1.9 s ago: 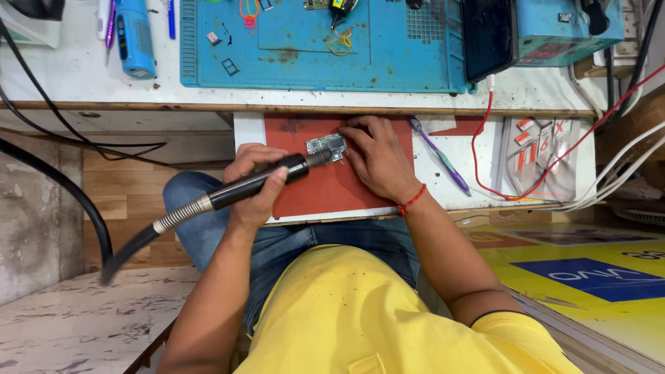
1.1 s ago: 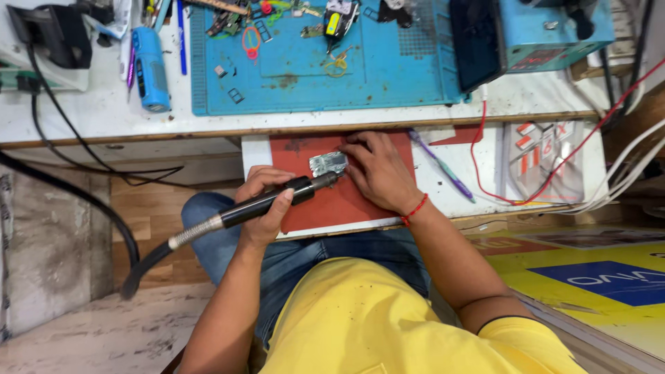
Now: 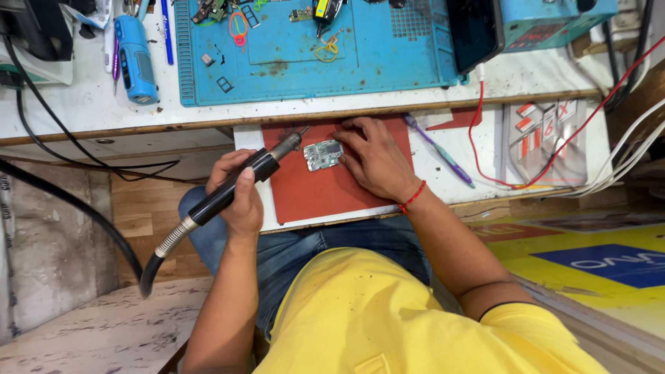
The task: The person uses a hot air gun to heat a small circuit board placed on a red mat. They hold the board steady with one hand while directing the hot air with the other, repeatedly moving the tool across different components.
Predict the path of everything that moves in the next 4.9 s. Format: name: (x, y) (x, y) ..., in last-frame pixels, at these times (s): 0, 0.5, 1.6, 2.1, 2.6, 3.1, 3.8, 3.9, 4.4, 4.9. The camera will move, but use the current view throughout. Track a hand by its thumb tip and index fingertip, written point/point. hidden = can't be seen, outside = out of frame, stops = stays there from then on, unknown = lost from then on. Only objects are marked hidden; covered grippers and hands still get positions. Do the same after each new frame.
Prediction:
black hot air gun: (231, 191) (248, 192) (260, 191) (249, 193) (261, 194) (265, 197) (252, 188) (254, 200) (262, 211) (258, 198)
small green circuit board: (323, 155) (324, 154) (325, 149) (327, 152) (323, 148) (322, 149) (324, 150) (319, 155) (332, 167) (330, 159)
left hand: (248, 172)/(246, 159) (272, 177)/(269, 169) (290, 177)/(281, 163) (276, 174)/(269, 162) (293, 181)/(282, 168) (298, 184)/(287, 170) (279, 172)/(271, 163) (283, 178)/(275, 169) (288, 184)/(281, 172) (284, 181)/(279, 174)
right hand: (342, 158)/(337, 134) (342, 159)/(336, 136) (342, 154)/(338, 129) (344, 156)/(340, 131) (352, 144)/(341, 128) (343, 153)/(334, 131) (345, 155)/(342, 131) (352, 148)/(362, 127) (349, 162)/(347, 140) (349, 164)/(345, 144)

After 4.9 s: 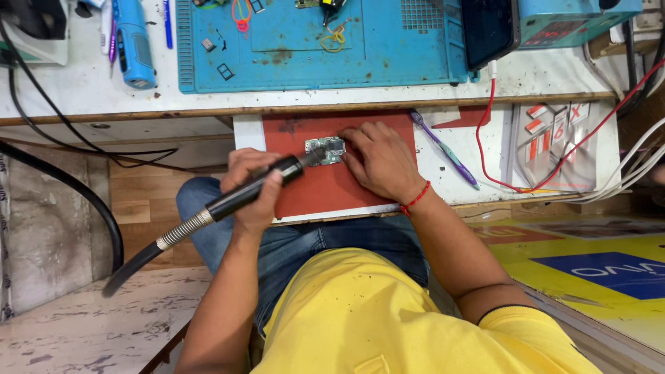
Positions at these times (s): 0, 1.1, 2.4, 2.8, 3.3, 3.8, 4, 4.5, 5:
left hand: (277, 173)/(272, 165) (269, 165)/(262, 155) (286, 171)/(273, 158) (272, 165)/(265, 155) (281, 167)/(275, 160) (274, 166)/(268, 157) (288, 179)/(280, 168) stops

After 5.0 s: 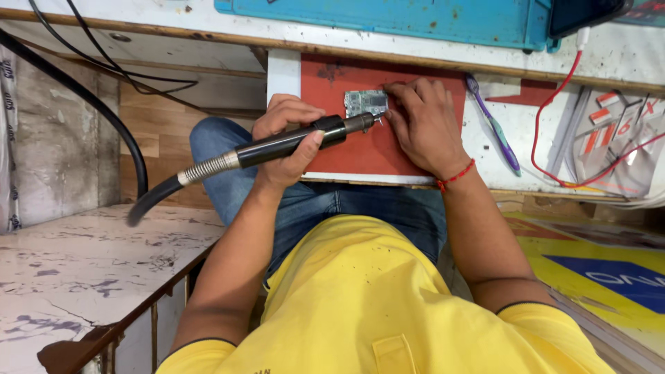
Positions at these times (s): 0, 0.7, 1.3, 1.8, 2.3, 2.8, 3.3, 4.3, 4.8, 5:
black hot air gun: (286, 144) (281, 143) (271, 135) (288, 140) (272, 135) (279, 138) (286, 138) (295, 136) (280, 138) (289, 141)
left hand: (323, 135)/(318, 120) (319, 127)/(312, 117) (305, 119)/(299, 107) (325, 126)/(317, 116) (306, 118)/(300, 106) (314, 121)/(306, 111) (325, 134)/(316, 113) (328, 123)/(320, 104) (312, 126)/(307, 112) (321, 125)/(317, 113)
right hand: (390, 113)/(388, 87) (389, 109)/(386, 87) (378, 156)/(427, 67) (382, 130)/(412, 68) (383, 178)/(391, 108) (392, 108)/(392, 88) (387, 111)/(386, 84) (398, 110)/(398, 81) (392, 117)/(392, 91) (395, 114)/(395, 86)

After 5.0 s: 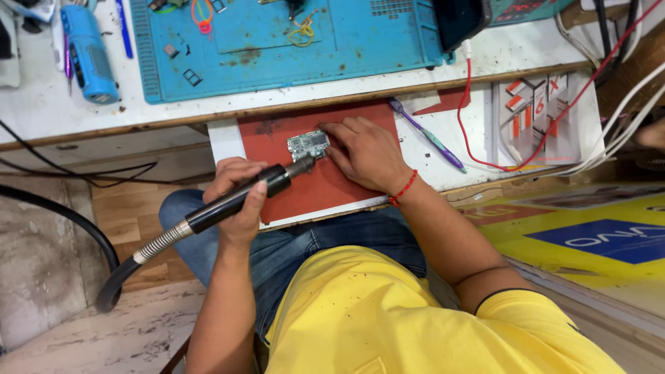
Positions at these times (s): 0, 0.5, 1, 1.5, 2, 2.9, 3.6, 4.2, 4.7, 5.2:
left hand: (260, 179)/(254, 169) (268, 195)/(264, 184) (265, 191)/(257, 178) (262, 182)/(249, 168) (262, 182)/(253, 169) (249, 173)/(240, 166) (262, 172)/(246, 161) (275, 185)/(261, 172) (272, 185)/(259, 174) (258, 176)/(244, 167)
right hand: (329, 150)/(322, 126) (327, 153)/(320, 130) (326, 154)/(320, 131) (325, 175)/(337, 116) (331, 146)/(329, 121) (326, 148)/(319, 127) stops

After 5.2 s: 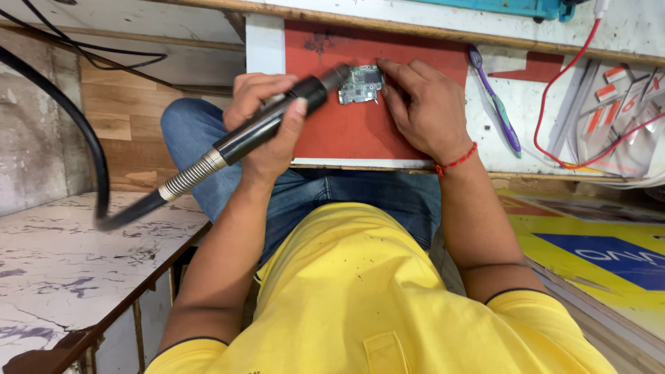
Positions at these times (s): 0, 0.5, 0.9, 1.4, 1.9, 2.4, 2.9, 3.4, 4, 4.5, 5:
black hot air gun: (265, 125) (260, 120) (270, 133) (269, 123) (264, 115) (261, 121) (262, 121) (275, 121) (277, 131) (269, 124) (266, 122)
left hand: (305, 101)/(290, 86) (297, 92)/(287, 83) (311, 114)/(300, 99) (307, 102)/(294, 87) (301, 97)/(290, 83) (297, 94)/(284, 82) (297, 99)/(286, 85) (314, 103)/(300, 86) (318, 117)/(307, 100) (308, 102)/(293, 84) (305, 100)/(292, 85)

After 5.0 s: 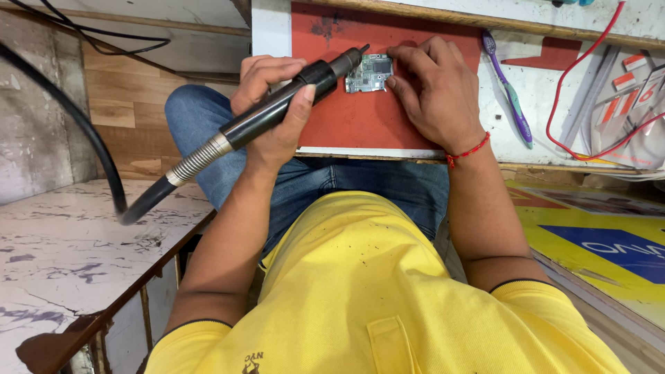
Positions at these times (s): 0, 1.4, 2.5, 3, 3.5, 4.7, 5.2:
black hot air gun: (272, 110) (253, 111) (266, 121) (261, 110) (252, 104) (252, 111) (248, 114)
left hand: (312, 88)/(298, 72) (291, 88)/(278, 72) (309, 101)/(294, 88) (301, 85)/(288, 72) (289, 80)/(277, 67) (292, 89)/(280, 73) (288, 88)/(273, 74)
right hand: (389, 80)/(392, 52) (389, 85)/(376, 43) (392, 85)/(381, 45) (389, 85)/(380, 45) (387, 87)/(381, 42) (390, 84)/(382, 47) (393, 85)/(385, 52)

